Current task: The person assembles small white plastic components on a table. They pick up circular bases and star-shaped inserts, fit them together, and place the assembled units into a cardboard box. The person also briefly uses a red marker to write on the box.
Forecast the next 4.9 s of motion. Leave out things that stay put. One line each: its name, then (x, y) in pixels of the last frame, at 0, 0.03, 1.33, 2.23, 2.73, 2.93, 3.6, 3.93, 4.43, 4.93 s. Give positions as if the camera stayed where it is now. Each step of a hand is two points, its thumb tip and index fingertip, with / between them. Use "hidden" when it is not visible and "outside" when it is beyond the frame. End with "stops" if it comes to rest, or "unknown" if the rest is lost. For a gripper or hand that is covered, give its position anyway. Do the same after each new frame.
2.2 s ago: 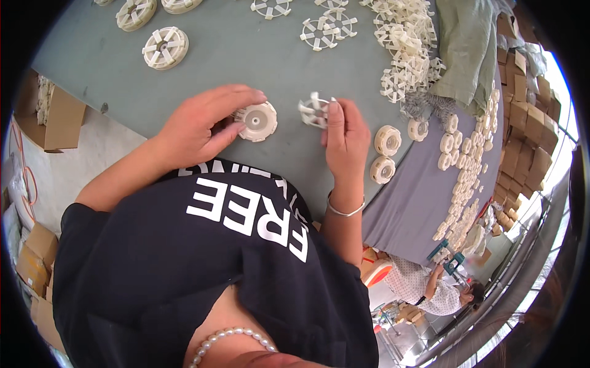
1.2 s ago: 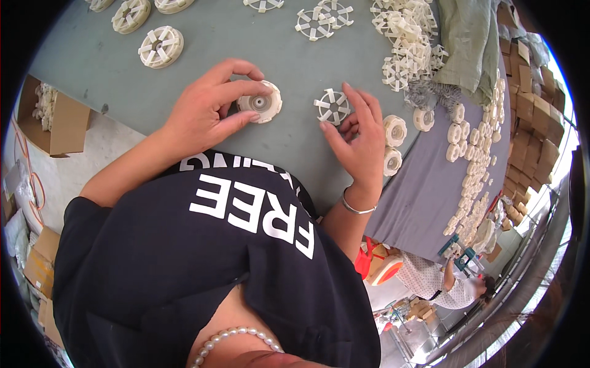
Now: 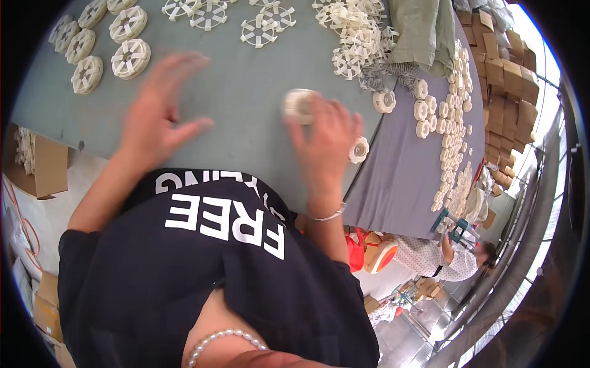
round white plastic base: (300, 106) (281, 105) (226, 118) (149, 53) (171, 75) (164, 72) (287, 132) (302, 156) (326, 198) (345, 212)
white star-shaped insert: hidden hidden (228, 116) (148, 50) (173, 53) (165, 47) (273, 127) (283, 144) (309, 185) (324, 199)
white plastic inner disc: hidden hidden hidden hidden (205, 92) (204, 90) (275, 140) (307, 165) (327, 201) (346, 216)
round white plastic base: (358, 150) (358, 150) (358, 150) (345, 145) (260, 102) stops
left hand: (197, 109)/(194, 59) (218, 126)/(218, 73) (218, 134)/(226, 86) (146, 71)/(142, 32) (142, 61)/(177, 75) (136, 59)/(172, 70) (257, 151)/(280, 93) (287, 166)/(293, 132) (317, 190)/(320, 174) (328, 193)/(329, 178)
right hand: (292, 120)/(317, 98) (272, 120)/(294, 94) (239, 143)/(239, 103) (328, 146)/(357, 129) (224, 121)/(238, 72) (208, 107)/(210, 68) (294, 152)/(288, 120) (282, 174)/(304, 155) (296, 201)/(334, 174) (309, 221)/(351, 184)

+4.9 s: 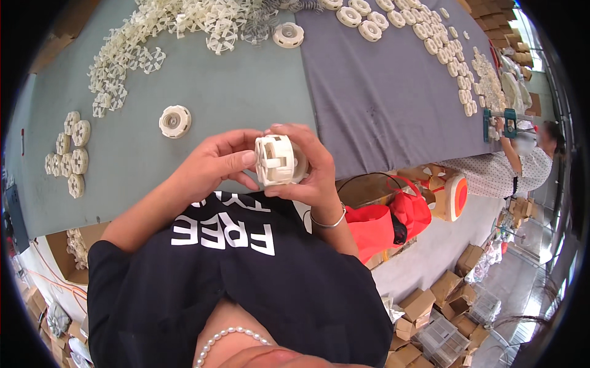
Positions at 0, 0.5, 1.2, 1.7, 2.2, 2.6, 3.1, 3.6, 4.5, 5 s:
round white plastic base: (278, 159) (274, 148) (274, 152) (251, 163) (249, 147) (268, 133) (259, 151) (259, 143) (272, 131) (424, 114)
white star-shaped insert: (264, 160) (261, 148) (261, 152) (259, 143) (257, 135) (255, 129) (246, 149) (244, 141) (234, 150) (247, 154)
white plastic inner disc: (299, 164) (297, 159) (293, 153) (273, 162) (272, 150) (287, 138) (268, 148) (259, 142) hidden hidden
left hand: (253, 152)/(271, 139) (257, 145)/(270, 134) (259, 150)/(280, 136) (236, 164)/(264, 150) (232, 151)/(261, 130) (248, 128)/(273, 108) (238, 155)/(271, 132) (239, 144)/(260, 125) (238, 134)/(259, 130) (256, 155)/(267, 147)
right hand: (264, 191)/(276, 128) (256, 181)/(261, 124) (264, 182)/(271, 122) (252, 185)/(250, 143) (246, 172)/(248, 128) (252, 157)/(269, 104) (247, 168)/(251, 127) (243, 162)/(249, 119) (283, 127)/(259, 109) (418, 109)/(438, 115)

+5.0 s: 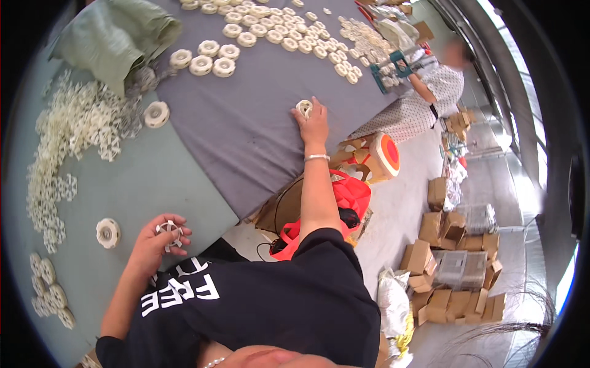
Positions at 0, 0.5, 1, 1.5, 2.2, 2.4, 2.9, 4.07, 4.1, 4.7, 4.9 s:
round white plastic base: (304, 109) (293, 105) (340, 92) (309, 95) (309, 95) (309, 95) hidden hidden hidden hidden hidden
white star-shaped insert: (169, 235) (165, 234) (166, 228) (116, 231) (57, 241) (61, 242) (80, 218) (102, 216) (109, 214) (92, 237) (83, 250)
left hand: (176, 232)/(181, 220) (167, 233)/(170, 224) (170, 232)/(174, 222) (133, 225)/(145, 208) (68, 227)/(71, 206) (69, 224)/(83, 202) (110, 223)/(109, 200) (106, 242)/(90, 220) (107, 243)/(89, 221) (119, 246)/(101, 222) (117, 247)/(98, 221)
right hand: (296, 108)/(318, 101) (298, 108)/(321, 99) (329, 95)/(342, 90) (173, 205)/(163, 192) (109, 245)/(91, 220) (100, 240)/(80, 212) (126, 219)/(118, 203) (138, 219)/(123, 185) (144, 213)/(129, 180) (135, 225)/(111, 205) (127, 238)/(102, 221)

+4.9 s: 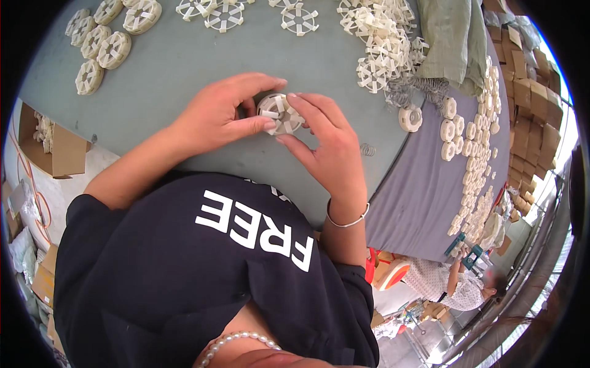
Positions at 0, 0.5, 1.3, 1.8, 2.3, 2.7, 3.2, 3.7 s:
white star-shaped insert: (281, 114) (230, 86) (178, 9) stops
round white plastic base: (278, 112) (228, 85) outside stops
round white plastic base: (410, 118) (410, 117) (295, 118) (294, 120) (289, 132) (289, 132) (161, 52) (161, 52)
white star-shaped insert: hidden hidden (361, 63) (367, 127) (331, 152) (288, 131) (225, 89) (158, 51)
left hand: (264, 128)/(284, 85) (216, 108)/(229, 65) (275, 130)/(305, 91) (275, 98)/(291, 55) (269, 157)/(296, 109) (274, 147)/(299, 105) (204, 74)/(219, 32) (309, 119)/(325, 102)
right hand: (284, 139)/(294, 98) (391, 115)/(417, 106) (353, 83)/(363, 67) (347, 136)/(361, 128) (317, 164)/(338, 139) (286, 150)/(299, 115) (451, 111)/(469, 117) (353, 155)/(375, 136)

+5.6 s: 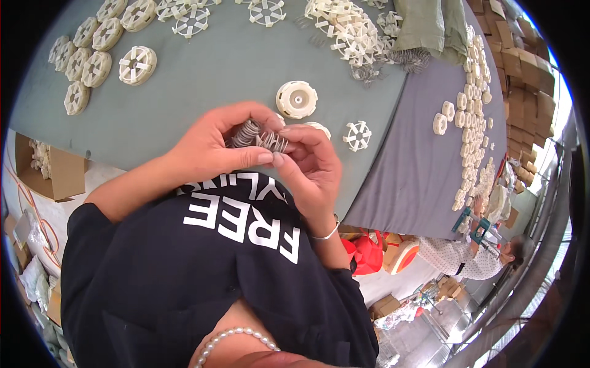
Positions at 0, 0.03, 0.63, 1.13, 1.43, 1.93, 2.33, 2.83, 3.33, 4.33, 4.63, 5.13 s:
round white plastic base: (277, 121) (277, 121) (277, 121) (277, 121) (277, 121) (277, 121) (277, 121) (277, 121) (277, 121) (269, 136) (270, 146) (269, 146)
bunch of metal springs: (245, 134) (245, 133) (239, 116) (233, 95) (225, 110) hidden hidden hidden (237, 127) hidden hidden hidden
metal coil spring: (274, 142) (273, 141) (318, 116) (301, 99) stops
tangled bunch of white inserts: (353, 39) (353, 39) (353, 39) (353, 39) (347, 29) (365, 69) (378, 90) (404, 108) (392, 107) stops
left hand: (268, 146)/(275, 125) (268, 148)/(273, 129) (250, 117)/(265, 113) (249, 80)/(267, 78) (266, 88)/(274, 79) (291, 113)/(304, 94) (285, 111)/(295, 70) (253, 76)/(261, 58) (241, 133)/(258, 112) (248, 152)/(265, 116) (256, 159)/(275, 124) (257, 167)/(270, 123)
right hand: (275, 160)/(283, 135) (275, 160)/(283, 135) (313, 130)/(319, 107) (310, 104)/(317, 96) (343, 52)/(369, 33) (376, 101)/(400, 76) (391, 119)/(396, 112) (402, 145)/(407, 140) (363, 177)/(374, 168) (349, 161)/(370, 148) (358, 180)/(377, 157) (354, 181)/(373, 159)

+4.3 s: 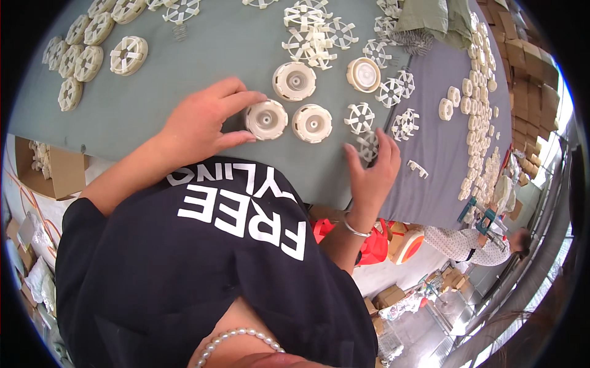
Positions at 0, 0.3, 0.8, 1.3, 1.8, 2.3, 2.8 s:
round white plastic base: (265, 120) (267, 130) (266, 130) (264, 127) (225, 154) stops
round white plastic base: (294, 81) (294, 81) (294, 81) (294, 81) (294, 79) (261, 106) (244, 116)
metal coil spring: (296, 80) (296, 80) (296, 80) (296, 80) (295, 79) (262, 107) hidden
white star-shaped insert: (368, 145) (369, 154) (366, 155) (265, 128) (224, 154) stops
white star-shaped insert: (360, 118) (360, 118) (360, 118) (360, 118) (362, 115) (280, 119) (245, 117)
left hand: (245, 138)/(261, 100) (253, 145)/(272, 107) (254, 152)/(267, 107) (253, 139)/(265, 104) (280, 106)/(287, 58) (246, 129)/(258, 83) (235, 127)/(249, 89)
right hand: (352, 145)/(373, 132) (362, 166)/(381, 142) (358, 167)/(377, 144) (264, 151)/(279, 117) (349, 127)/(373, 110) (278, 139)/(297, 102) (260, 138)/(258, 102)

